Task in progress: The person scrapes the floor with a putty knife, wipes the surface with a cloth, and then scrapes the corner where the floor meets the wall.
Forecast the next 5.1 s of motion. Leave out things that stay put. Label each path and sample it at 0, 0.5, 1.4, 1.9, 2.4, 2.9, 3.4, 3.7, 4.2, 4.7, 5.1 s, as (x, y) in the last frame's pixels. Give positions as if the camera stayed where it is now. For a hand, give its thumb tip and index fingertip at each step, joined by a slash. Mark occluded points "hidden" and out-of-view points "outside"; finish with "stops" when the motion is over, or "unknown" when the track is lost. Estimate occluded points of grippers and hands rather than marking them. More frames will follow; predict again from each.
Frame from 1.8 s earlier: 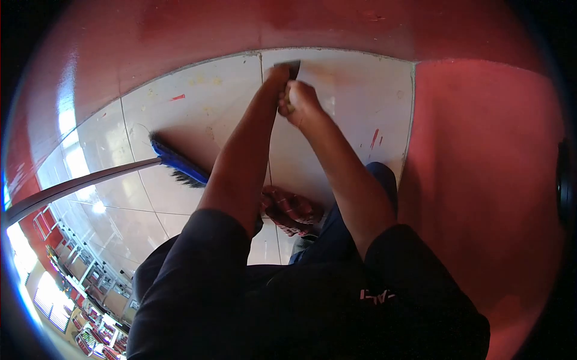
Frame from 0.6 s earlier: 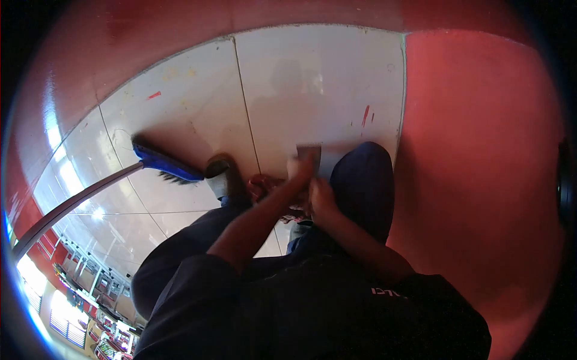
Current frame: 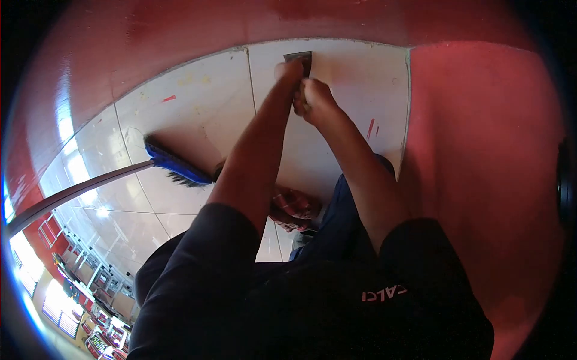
metal putty knife with wooden handle: (300, 76) (297, 67) (333, 123) (310, 62) (313, 63) (288, 71) (263, 63) (267, 66) (468, 177) (408, 161) (440, 243)
left hand: (300, 60)/(295, 72) (290, 50)/(292, 62) (332, 95)/(323, 98) (311, 48)/(305, 61) (315, 51)/(304, 59) (291, 57)/(281, 62) (267, 49)/(261, 60) (272, 49)/(268, 63) unknown
right hand: (301, 78)/(299, 84) (297, 72)/(294, 78) (341, 131)/(333, 139) (316, 68)/(310, 73) (313, 72)/(309, 77) (289, 73)/(284, 80) (261, 70)/(255, 77) (266, 74)/(261, 82) (445, 188)/(466, 181) (406, 180)/(409, 166) (430, 255)/(439, 247)

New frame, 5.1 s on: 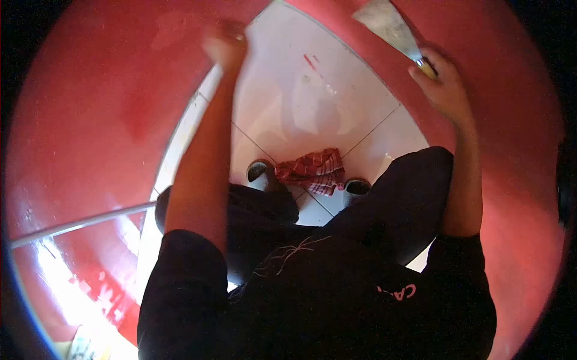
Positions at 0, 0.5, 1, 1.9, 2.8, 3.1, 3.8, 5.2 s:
metal putty knife with wooden handle: (404, 43) (399, 35) (346, 14) (340, 103) (316, 91) (311, 76) (323, 69) (290, 61)
left hand: (242, 33)/(234, 24) (354, 190)/(358, 183) (361, 56)/(376, 67) (341, 97)/(349, 100) (323, 97)/(318, 96) (319, 84)/(315, 85) (325, 72)/(323, 75) (299, 73)/(297, 72)
right hand: (413, 65)/(417, 52) (408, 62)/(412, 51) (365, 34)/(364, 31) (339, 107)/(344, 107) (313, 88)/(320, 98) (302, 69)/(304, 84) (314, 77)/(324, 84) (274, 51)/(276, 62)

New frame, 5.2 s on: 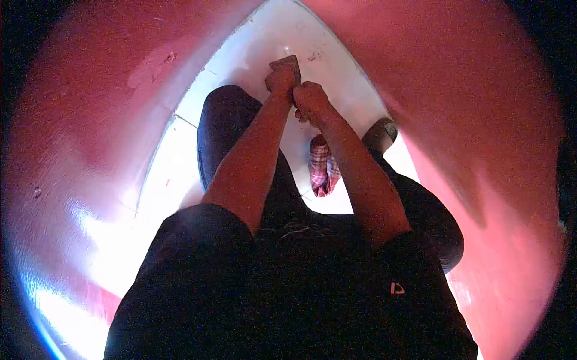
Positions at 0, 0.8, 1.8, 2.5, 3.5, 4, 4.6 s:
metal putty knife with wooden handle: (292, 79) (282, 53) (263, 34) (314, 63) (321, 77) (298, 55) (293, 24)
left hand: (291, 79)/(287, 75) (289, 53)/(284, 59) (261, 35)/(258, 32) (310, 62)/(302, 59) (313, 69)/(310, 66) (294, 36)/(285, 30) (287, 18)/(280, 14)
right hand: (293, 90)/(294, 103) (281, 71)/(286, 84) (264, 41)/(265, 52) (314, 72)/(316, 81) (325, 80)/(326, 94) (301, 51)/(300, 61) (297, 24)/(299, 32)

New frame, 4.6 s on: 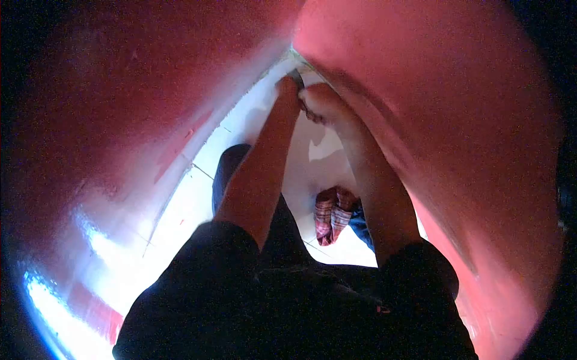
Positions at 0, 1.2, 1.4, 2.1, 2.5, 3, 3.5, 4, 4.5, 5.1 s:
metal putty knife with wooden handle: (298, 87) (308, 79) (306, 81) (305, 160) (313, 104) (315, 111) (294, 86) (300, 86) (306, 168) (323, 115)
left hand: (295, 77)/(288, 72) (310, 77)/(305, 74) (306, 74)/(301, 71) (306, 151)/(305, 150) (320, 96)/(315, 105) (320, 103)/(315, 104) (302, 88)/(296, 94) (305, 73)/(295, 80) (317, 169)/(307, 170) (337, 126)/(328, 125)
right hand: (300, 95)/(302, 104) (308, 88)/(313, 82) (298, 77)/(303, 70) (310, 172)/(308, 167) (298, 108)/(295, 111) (308, 104)/(306, 104) (303, 78)/(287, 82) (292, 90)/(287, 89) (301, 168)/(297, 167) (316, 113)/(306, 113)

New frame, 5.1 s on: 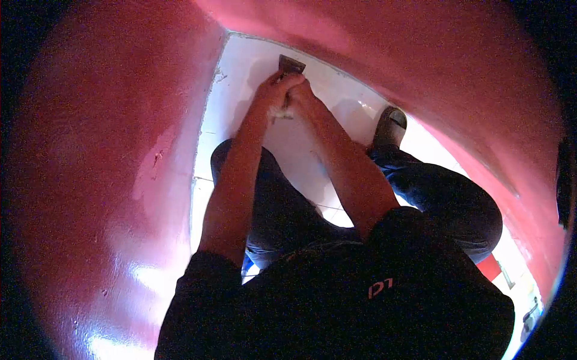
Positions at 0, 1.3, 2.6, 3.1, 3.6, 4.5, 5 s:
metal putty knife with wooden handle: (289, 76) (310, 126) (383, 178) (370, 174) (389, 133) (375, 124) (362, 134)
left hand: (302, 80)/(297, 83) outside (145, 326)/(129, 346) (439, 198)/(442, 185) (406, 177)/(402, 166) (379, 171)/(371, 165) (372, 170)/(363, 165)
right hand: (285, 78)/(275, 83) (307, 125)/(304, 127) (384, 176)/(384, 175) (374, 163)/(370, 164) (390, 126)/(384, 131) (373, 125)/(366, 132) (363, 121)/(355, 130)

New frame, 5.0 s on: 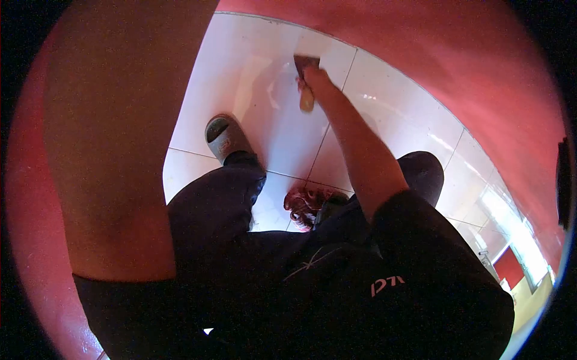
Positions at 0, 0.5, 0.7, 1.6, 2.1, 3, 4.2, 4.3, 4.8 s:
metal putty knife with wooden handle: (307, 76) (297, 84) (309, 128) (290, 58) (298, 67) (271, 61) (251, 59) (245, 67) (254, 40)
left hand: (304, 98)/(296, 97) (357, 32)/(339, 20) (278, 64)/(261, 66) (285, 50)/(289, 65) (282, 53)/(284, 62) (259, 35)/(260, 48) (257, 47)/(250, 56) (251, 53)/(246, 60) (260, 31)/(255, 39)
right hand: (303, 60)/(299, 74) (294, 73)/(289, 80) (305, 115)/(299, 119) (278, 50)/(277, 59) (280, 45)/(273, 56) (257, 37)/(254, 47) (250, 38)/(242, 44) (247, 47)/(239, 52) (254, 24)/(250, 27)

